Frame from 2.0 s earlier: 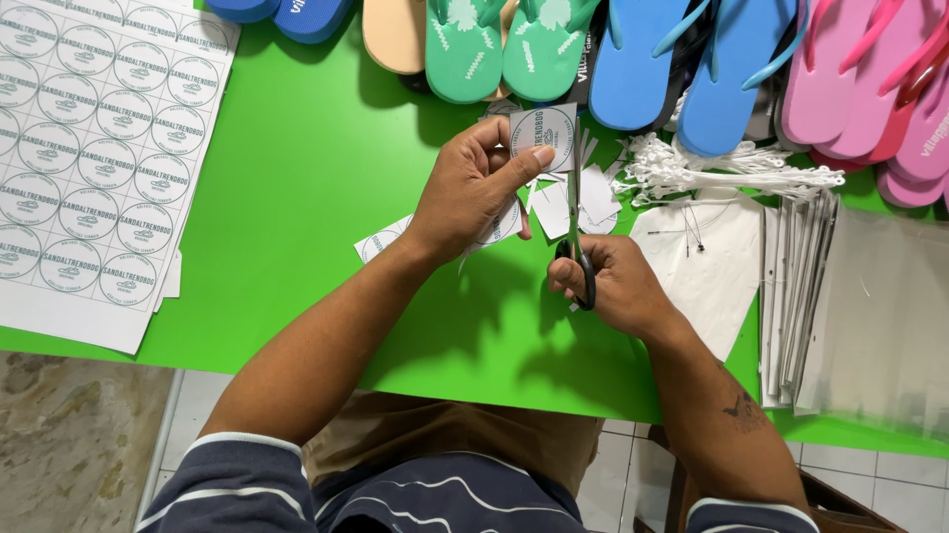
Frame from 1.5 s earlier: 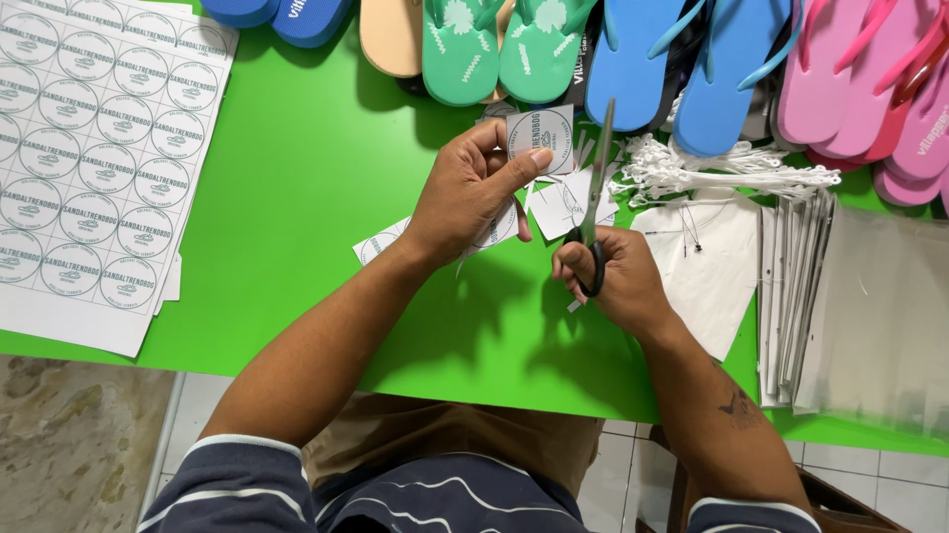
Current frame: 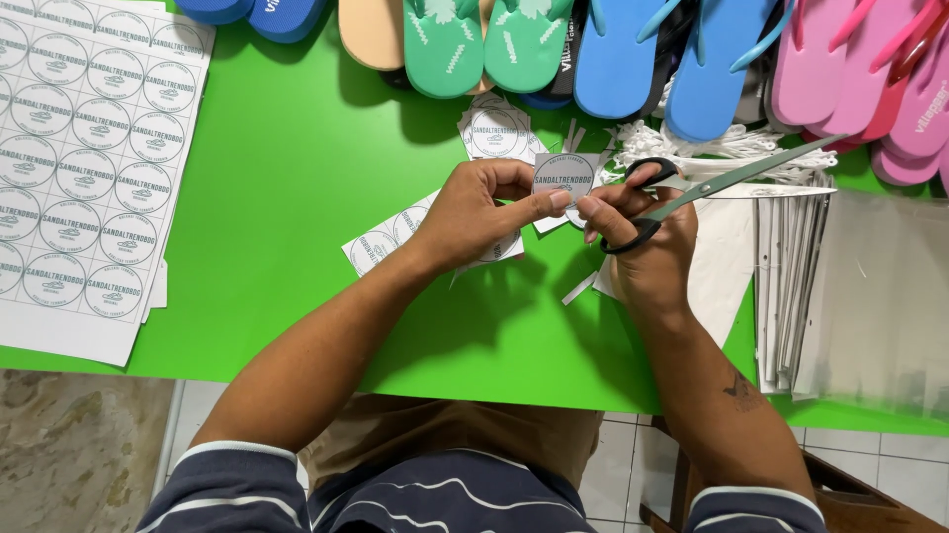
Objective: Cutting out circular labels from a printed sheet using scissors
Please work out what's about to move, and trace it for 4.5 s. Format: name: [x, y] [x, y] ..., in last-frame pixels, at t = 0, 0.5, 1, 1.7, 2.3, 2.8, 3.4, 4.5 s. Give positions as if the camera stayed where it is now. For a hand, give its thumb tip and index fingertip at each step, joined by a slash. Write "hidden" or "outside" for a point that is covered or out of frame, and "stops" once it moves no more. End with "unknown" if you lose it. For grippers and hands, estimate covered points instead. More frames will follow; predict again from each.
black-handled scissors: [685, 197] [674, 188] [569, 215] [558, 224] [559, 223] [558, 222] [558, 219] [577, 210]
square paper label with round logo: [564, 184] [538, 158] [523, 139] [523, 141] [526, 144] [525, 142] [522, 139] [537, 155]
paper label with round logo and blank margin: [503, 246] [500, 233] [490, 221] [492, 218] [493, 219] [492, 218] [491, 217] [499, 230]
left hand: [563, 197]/[554, 196] [556, 171]/[547, 172] [535, 156]/[527, 156] [531, 160]/[519, 166] [532, 165]/[522, 169] [531, 161]/[521, 166] [538, 153]/[523, 161] [539, 173]/[528, 178]
right hand: [586, 197]/[630, 181] [584, 204]/[594, 188] [550, 245]/[535, 267] [534, 258]/[538, 283] [535, 256]/[539, 283] [533, 254]/[541, 285] [533, 255]/[546, 286] [543, 236]/[550, 269]

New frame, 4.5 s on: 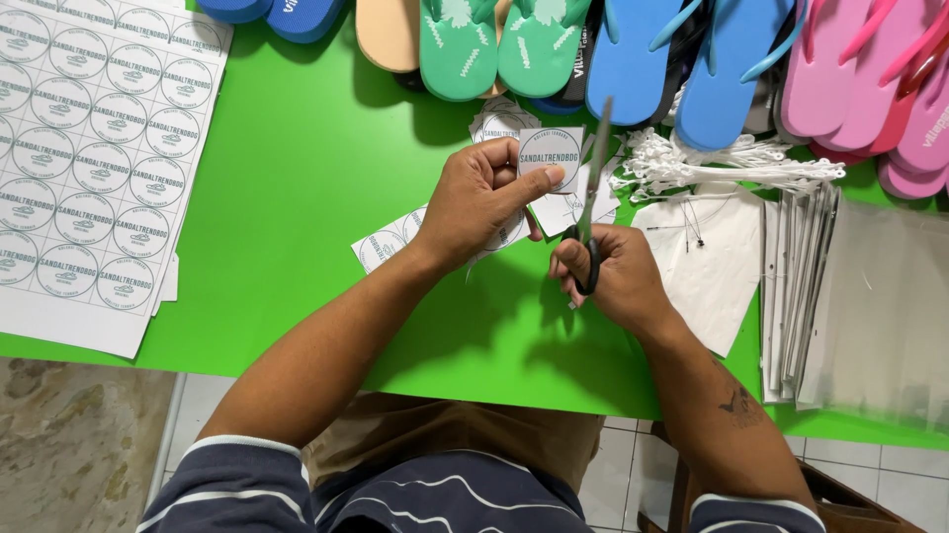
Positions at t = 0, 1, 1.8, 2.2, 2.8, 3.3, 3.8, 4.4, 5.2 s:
black-handled scissors: [587, 215] [637, 191] [570, 227] stops
square paper label with round logo: [550, 158] [552, 161] [542, 144] [544, 145] [542, 143] stops
left hand: [552, 177]/[541, 181] [560, 174]/[546, 178] [550, 159]/[535, 169] [550, 163]/[535, 171] [548, 159]/[534, 169] stops
right hand: [553, 240]/[559, 273] [614, 225]/[572, 227] [549, 264]/[544, 287] [549, 263]/[545, 288] [549, 263]/[547, 286] [547, 262]/[547, 287] stops

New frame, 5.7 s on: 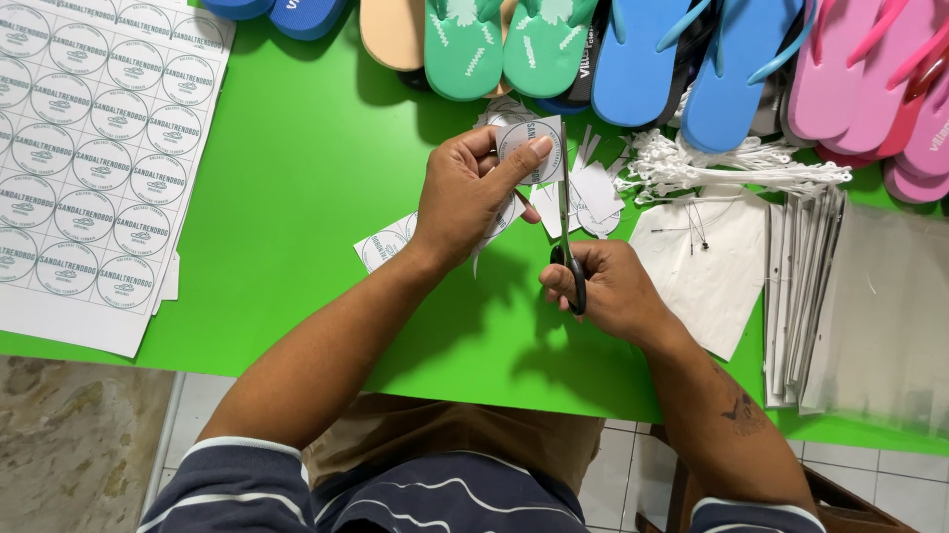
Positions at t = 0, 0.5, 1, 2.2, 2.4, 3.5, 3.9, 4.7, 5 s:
black-handled scissors: [565, 227] [564, 227] [565, 229] [570, 230] [570, 230] [622, 205] [680, 191] [697, 199] [697, 200]
square paper label with round logo: [529, 150] [527, 150] [530, 154] [535, 165] [536, 166] [542, 165] [517, 128] [523, 134] [513, 130]
paper label with round logo and blank margin: [506, 215] [506, 214] [508, 216] [509, 224] [510, 224] [510, 224] [476, 215] stops
left hand: [549, 145]/[540, 154] [549, 147]/[540, 154] [549, 152]/[542, 157] [555, 160]/[546, 168] [556, 162]/[546, 170] [560, 160]/[552, 168] [512, 121]/[508, 116] [500, 127]/[507, 115] [483, 128]/[482, 139]
right hand: [538, 267]/[553, 295] [538, 269]/[553, 297] [538, 268]/[555, 294] [540, 267]/[555, 291] [541, 266]/[555, 290] [586, 223]/[573, 255] [641, 217]/[604, 210] [609, 207]/[617, 198] [609, 208]/[617, 198]

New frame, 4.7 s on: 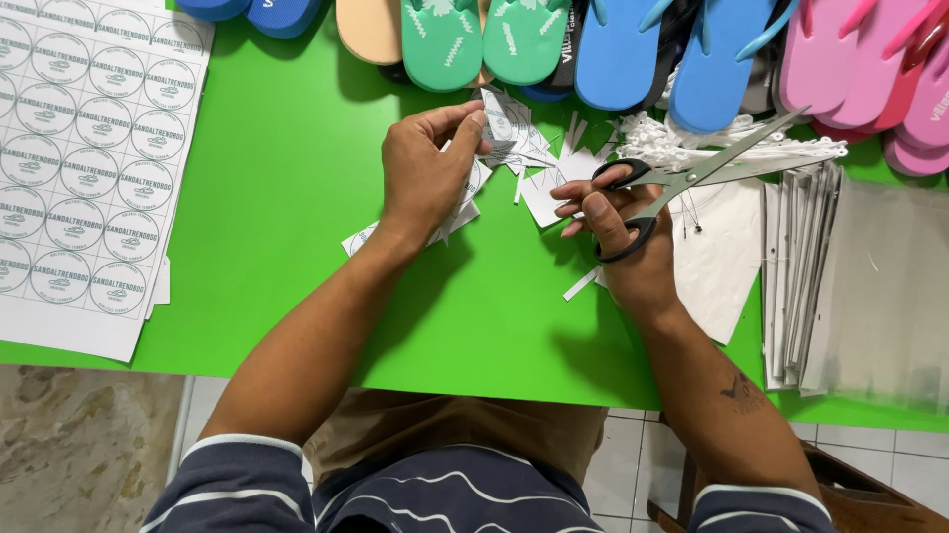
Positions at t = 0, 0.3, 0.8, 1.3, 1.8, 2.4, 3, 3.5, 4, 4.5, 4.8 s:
black-handled scissors: [681, 181] [681, 182] [620, 204] [656, 158] [664, 147] [676, 150] [559, 223] stops
paper label with round logo and blank margin: [463, 207] [462, 212] [524, 186] [551, 165] [556, 202] [556, 149] [525, 112] [540, 134] stops
left hand: [479, 116]/[486, 104] [463, 118]/[463, 130] [536, 160]/[527, 126] [549, 170]/[537, 152] [563, 194]/[554, 190] [551, 169]/[537, 172] [524, 128]/[518, 120] [537, 146]/[530, 143] stops
right hand: [591, 193]/[602, 183] [592, 194]/[601, 184] [531, 240]/[569, 202] [598, 181]/[643, 168] [603, 177]/[640, 163] [610, 174]/[633, 161] [542, 264]/[542, 280] [543, 252]/[544, 277] stops

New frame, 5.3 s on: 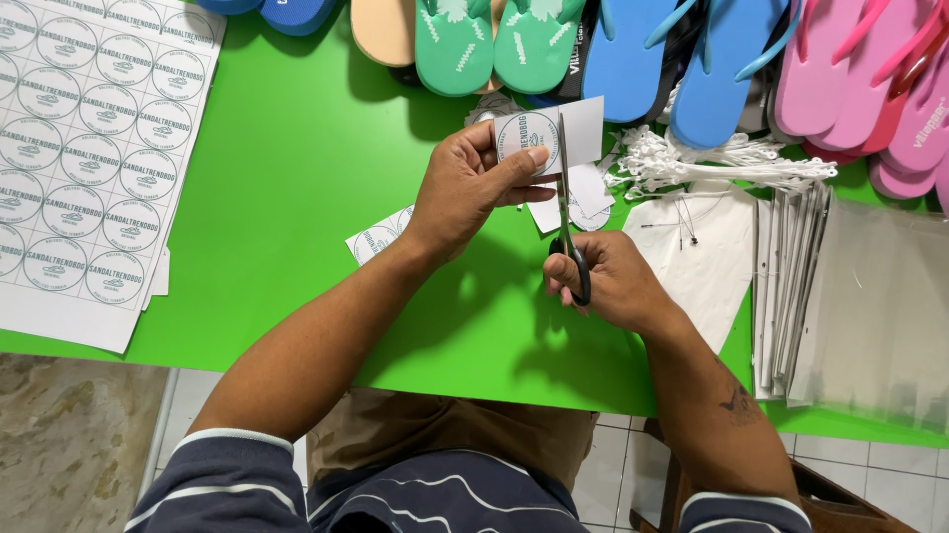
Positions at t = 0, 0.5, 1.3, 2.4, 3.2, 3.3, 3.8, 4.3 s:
black-handled scissors: [564, 221] [559, 224] [555, 225] [675, 187] [702, 206] [692, 198] [566, 219] [562, 223]
paper label with round logo and blank margin: [549, 138] [541, 142] [538, 146] [536, 178] [560, 186] [555, 176] [529, 141] [530, 143]
left hand: [547, 149]/[539, 147] [537, 132]/[530, 140] [529, 133]/[519, 150] [556, 163]/[543, 174] [577, 195]/[565, 196] [572, 182]/[560, 184] [548, 144]/[539, 148] [545, 146]/[535, 151]
right hand: [543, 256]/[555, 288] [538, 261]/[553, 291] [531, 262]/[546, 290] [596, 211]/[603, 193] [592, 203]/[634, 189] [595, 200]/[620, 194] [547, 258]/[538, 279] [539, 261]/[541, 287]

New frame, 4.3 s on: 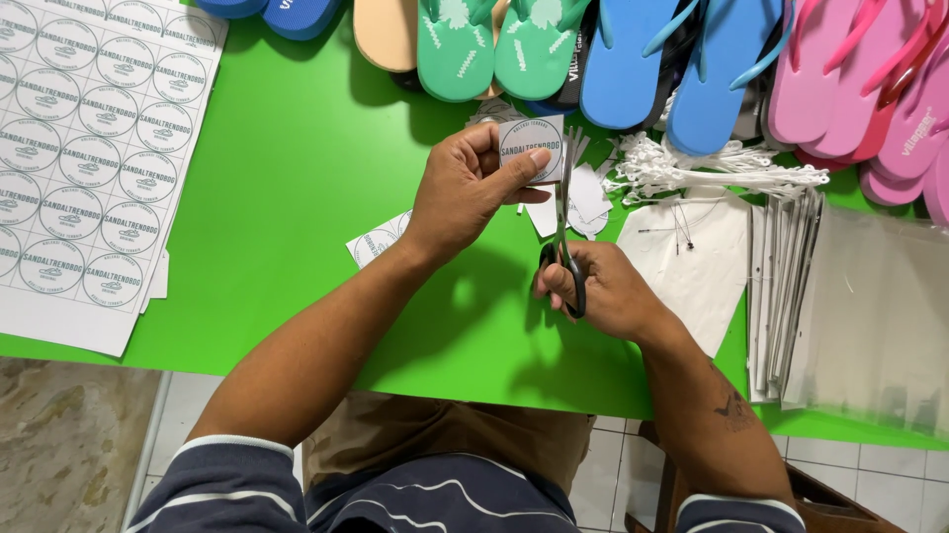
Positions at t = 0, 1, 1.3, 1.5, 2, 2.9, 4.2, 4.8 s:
black-handled scissors: [562, 228] [561, 229] [560, 228] [560, 228] [561, 227] [553, 229] [653, 192] [691, 208]
paper label with round logo and blank margin: [531, 150] [530, 151] [529, 150] [528, 150] [528, 149] [516, 154] [534, 176] [555, 197]
left hand: [546, 152]/[536, 157] [544, 153]/[533, 159] [542, 155]/[530, 162] [542, 152]/[530, 159] [545, 151]/[532, 155] [534, 140]/[523, 154] [554, 163]/[543, 175] [571, 190]/[558, 195]
right hand: [539, 265]/[541, 292] [539, 262]/[544, 293] [537, 261]/[545, 294] [537, 263]/[548, 295] [536, 264]/[550, 296] [529, 266]/[547, 297] [609, 225]/[583, 212] [584, 214]/[627, 196]

